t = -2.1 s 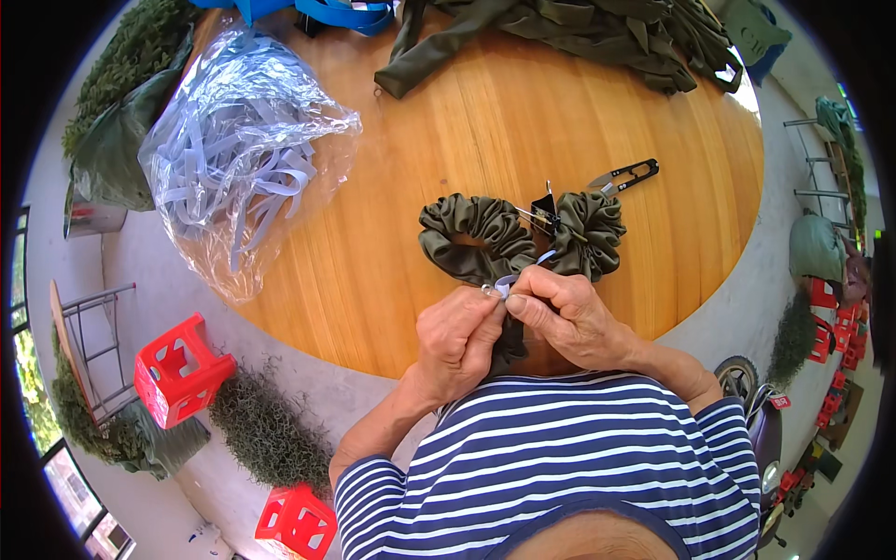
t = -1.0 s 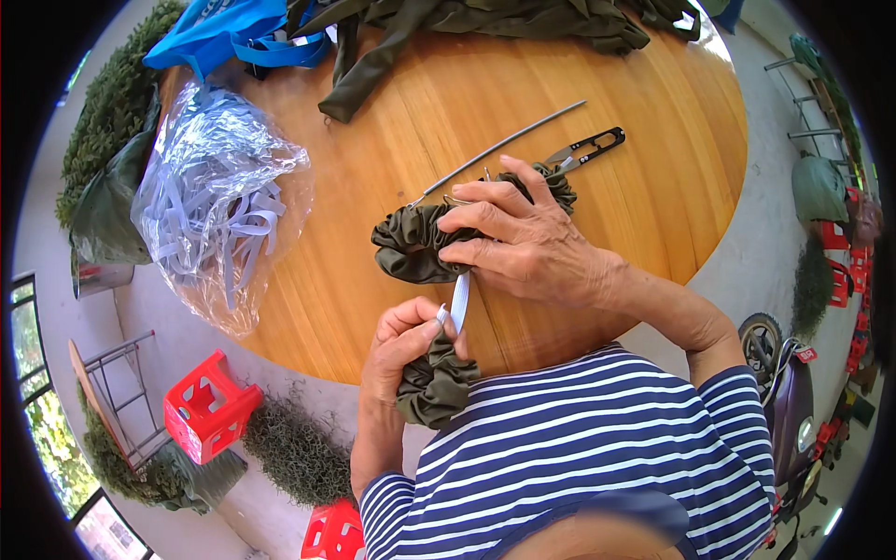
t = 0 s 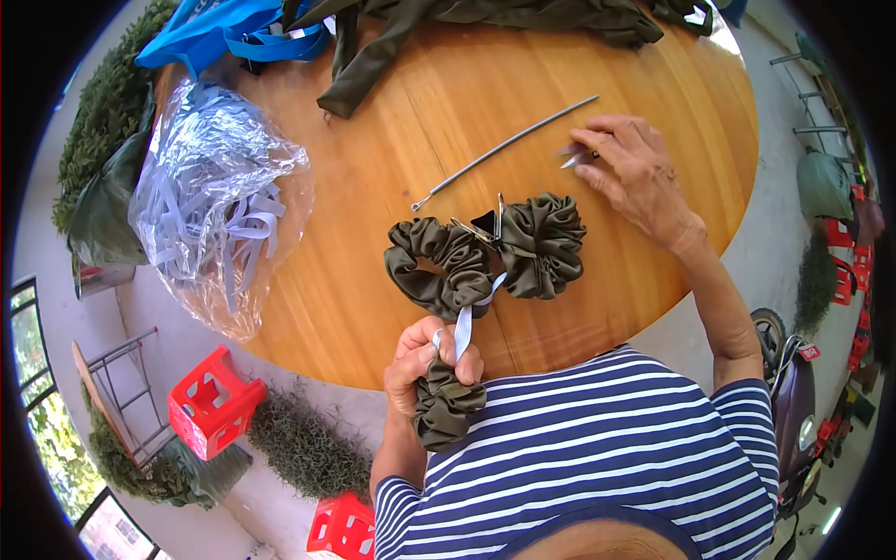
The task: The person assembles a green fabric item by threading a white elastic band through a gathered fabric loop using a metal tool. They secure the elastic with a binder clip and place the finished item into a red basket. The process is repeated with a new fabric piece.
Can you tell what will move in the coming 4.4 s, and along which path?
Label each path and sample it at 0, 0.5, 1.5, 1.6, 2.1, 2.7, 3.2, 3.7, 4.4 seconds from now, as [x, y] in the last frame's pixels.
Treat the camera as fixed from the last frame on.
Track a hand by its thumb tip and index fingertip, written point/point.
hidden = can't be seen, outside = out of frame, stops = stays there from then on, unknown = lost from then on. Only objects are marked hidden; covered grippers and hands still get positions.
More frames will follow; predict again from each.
olive green scrunchie: [447, 406] [444, 408] [438, 406] [447, 405] [523, 361] [526, 357] [539, 357] [525, 357] [519, 359]
black thread snips: [581, 154] [539, 354] [485, 319] [508, 324] [560, 163] stops
left hand: [422, 349]/[442, 358] [410, 350]/[433, 361] [425, 348]/[441, 363] [427, 348]/[444, 360] [498, 334]/[506, 322] [492, 309]/[505, 299] [513, 315]/[513, 297] [518, 325]/[484, 266] [509, 305]/[510, 297]
right hand: [593, 166]/[588, 134] [541, 333]/[539, 363] [481, 307]/[495, 342] [503, 309]/[509, 320] [524, 316]/[510, 287] [540, 278]/[528, 289] [520, 298]/[510, 301] [534, 277]/[528, 286] [522, 297]/[517, 283]

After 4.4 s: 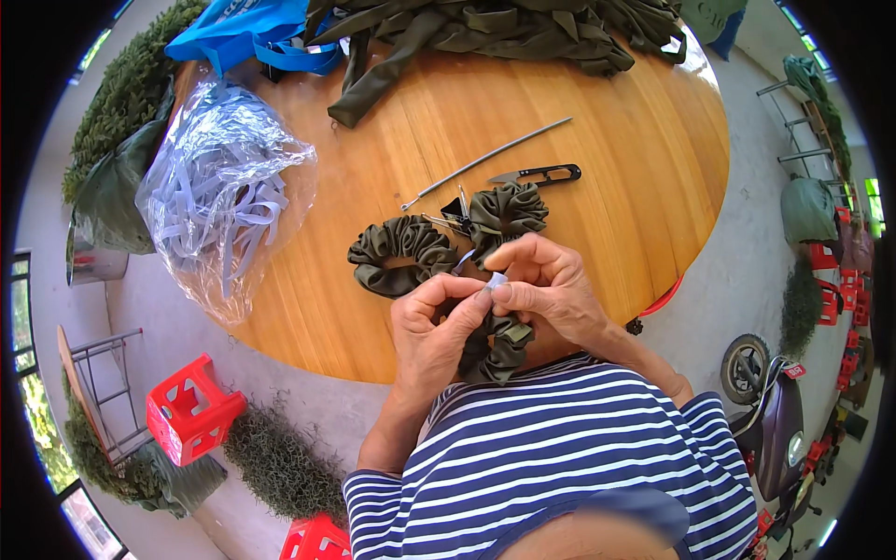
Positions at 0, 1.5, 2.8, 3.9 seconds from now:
olive green scrunchie: [494, 346] [516, 323] [594, 272] hidden
left hand: [486, 294]/[487, 289] [499, 291]/[503, 280] [561, 250]/[556, 249] [392, 283]/[389, 271]
right hand: [497, 286]/[494, 275] [520, 284]/[535, 285] [608, 314]/[624, 316] [552, 260]/[545, 250]

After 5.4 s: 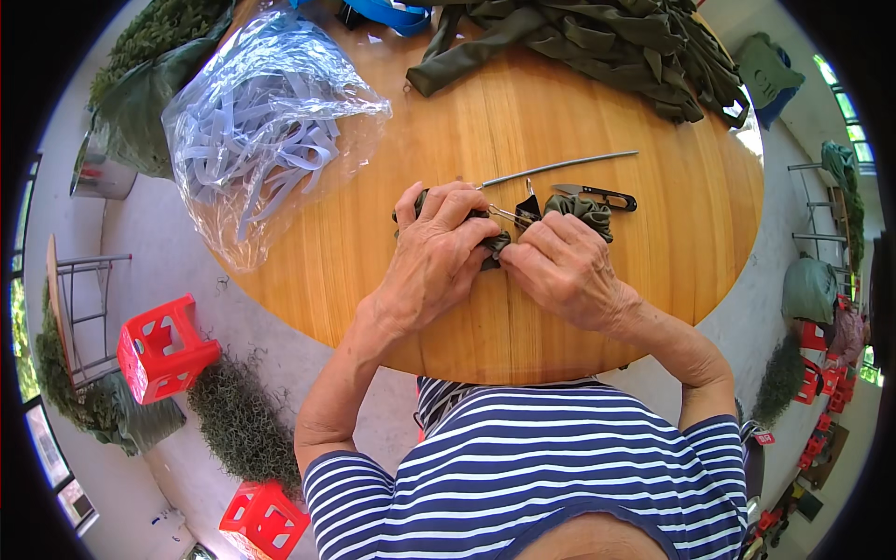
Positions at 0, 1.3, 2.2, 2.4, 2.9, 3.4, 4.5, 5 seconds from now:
olive green scrunchie: [469, 235] [459, 303] [407, 342] [416, 344] [456, 372] stops
olive green scrunchie: [580, 218] [550, 298] [566, 286] [567, 287] [575, 257] [591, 242] stops
black thread snips: [596, 197] [596, 197] [596, 197] [596, 197] [596, 197] [598, 185] [522, 306] [565, 307]
black binder clip: [528, 211] [517, 275] [515, 267] [515, 269] [524, 254] [524, 242] stops
left hand: [476, 249]/[493, 231] [497, 255]/[500, 262] [447, 297]/[442, 308] [449, 303]/[452, 310] [483, 329]/[487, 338] [478, 324]/[484, 335] stops
right hand: [523, 262]/[520, 255] [520, 292]/[529, 248] [560, 299]/[528, 259] [558, 297]/[528, 260] [556, 273]/[531, 239] [606, 192]/[619, 173] [537, 302]/[541, 351] [563, 300]/[566, 334]

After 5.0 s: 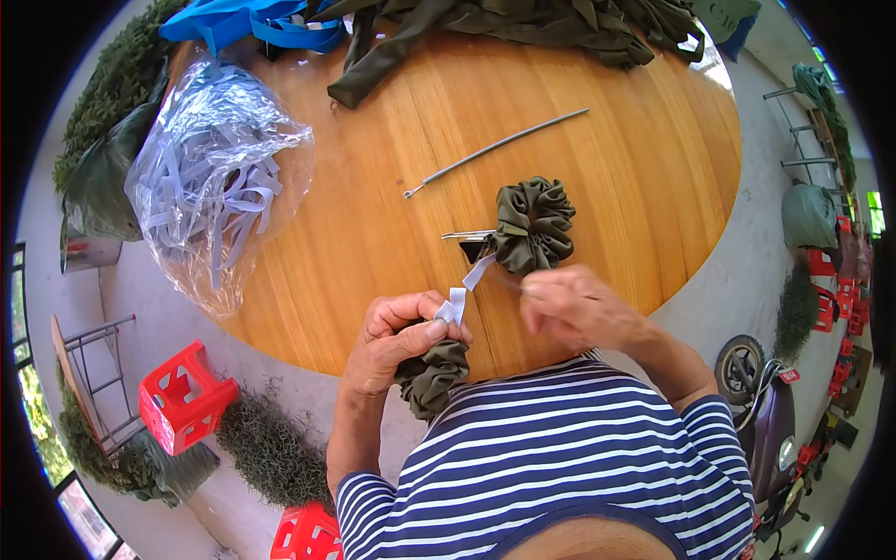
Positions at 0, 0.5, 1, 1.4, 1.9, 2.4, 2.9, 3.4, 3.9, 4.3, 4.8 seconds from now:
olive green scrunchie: [433, 378] [503, 355] [517, 337] [528, 340] [523, 348] [521, 351] [509, 342] [517, 350] [525, 340] [518, 335] [516, 337]
black thread snips: [532, 291] [576, 129] stops
left hand: [440, 325]/[455, 333] [500, 323]/[504, 315] [490, 305]/[502, 298] [515, 311]/[515, 291] [511, 299]/[512, 275] [521, 316]/[514, 280] [508, 299]/[507, 292] [508, 306]/[507, 292] [527, 336]/[520, 300] [528, 326]/[523, 311] [496, 301]/[499, 293]
right hand: [526, 286]/[541, 318] [524, 304]/[513, 272] [536, 271]/[526, 264] [517, 267]/[504, 270] [527, 284]/[513, 290] [536, 279]/[524, 292] [524, 295]/[515, 295] [532, 289]/[534, 291] [536, 323]/[552, 311] [532, 288]/[545, 288] [525, 308]/[539, 304]

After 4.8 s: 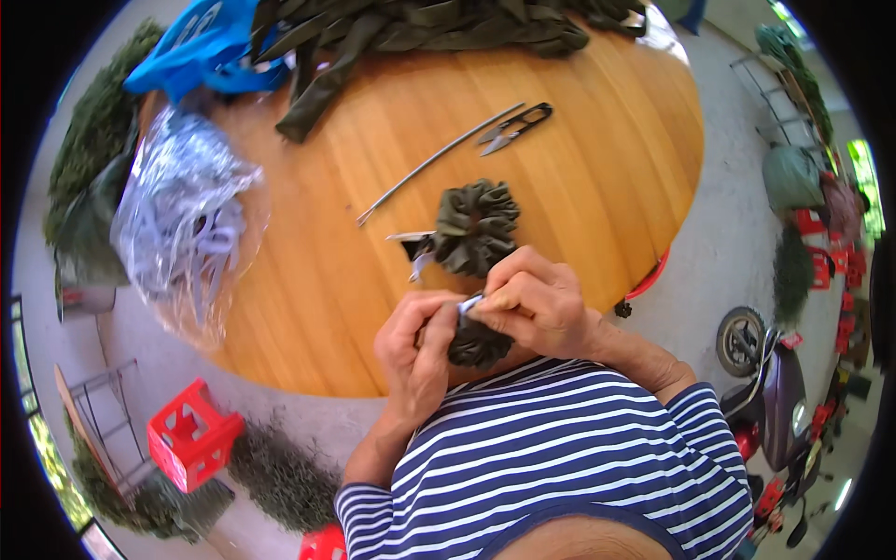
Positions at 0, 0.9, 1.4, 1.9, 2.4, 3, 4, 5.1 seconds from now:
olive green scrunchie: [475, 340] [651, 257] hidden hidden hidden hidden hidden hidden
olive green scrunchie: [476, 227] [476, 227] [476, 227] [459, 190] [504, 228] [462, 328] [480, 350] [472, 356]
black binder clip: [417, 248] [417, 248] [417, 248] [417, 248] [452, 246] [479, 294] [492, 310] [478, 194]
left hand: [451, 308]/[454, 300] [465, 312]/[472, 316] [441, 308]/[448, 306] [444, 283]/[426, 248] [471, 303]/[464, 288] [419, 283]/[428, 283] [489, 363]/[493, 352] [480, 340]/[484, 336]
right hand: [479, 311]/[491, 306] [663, 249]/[664, 251] [686, 163]/[681, 157] [437, 265]/[434, 251] [478, 308]/[457, 291] [499, 333]/[462, 271] [479, 278]/[488, 279] [493, 274]/[500, 263]

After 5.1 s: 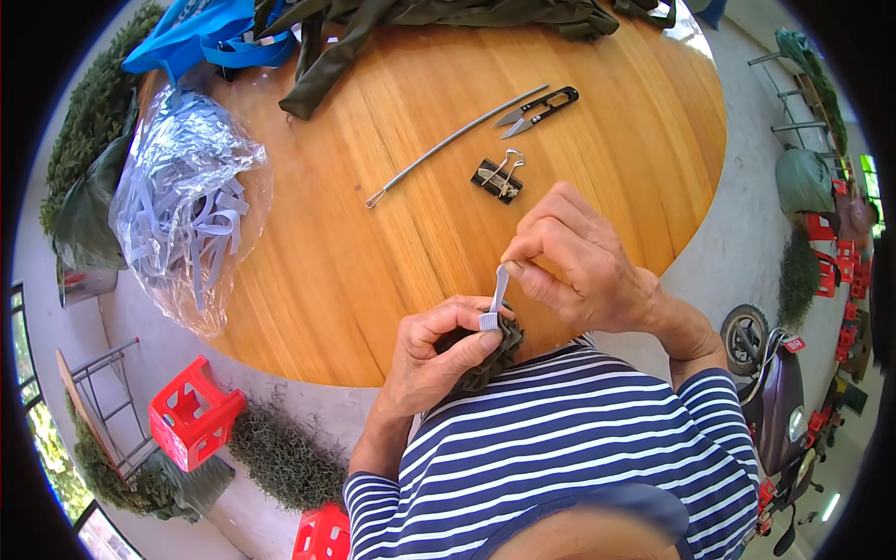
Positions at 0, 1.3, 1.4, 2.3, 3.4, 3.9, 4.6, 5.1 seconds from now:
olive green scrunchie: [484, 350] [506, 347] [505, 348] [505, 339] [502, 341] [494, 347] [501, 329] [494, 302]
left hand: [493, 335]/[498, 330] [494, 322]/[498, 304] [496, 320]/[502, 294] [494, 298]/[490, 289] [478, 286]/[479, 289] [488, 319]/[488, 304] [484, 283]/[487, 267] [435, 268]/[436, 278]
right hand: [512, 267]/[520, 257] [498, 284]/[494, 275] [500, 289]/[496, 285] [507, 277]/[492, 289] [511, 274]/[508, 273] [517, 320]/[526, 308] [509, 285]/[523, 284] [558, 324]/[575, 318]

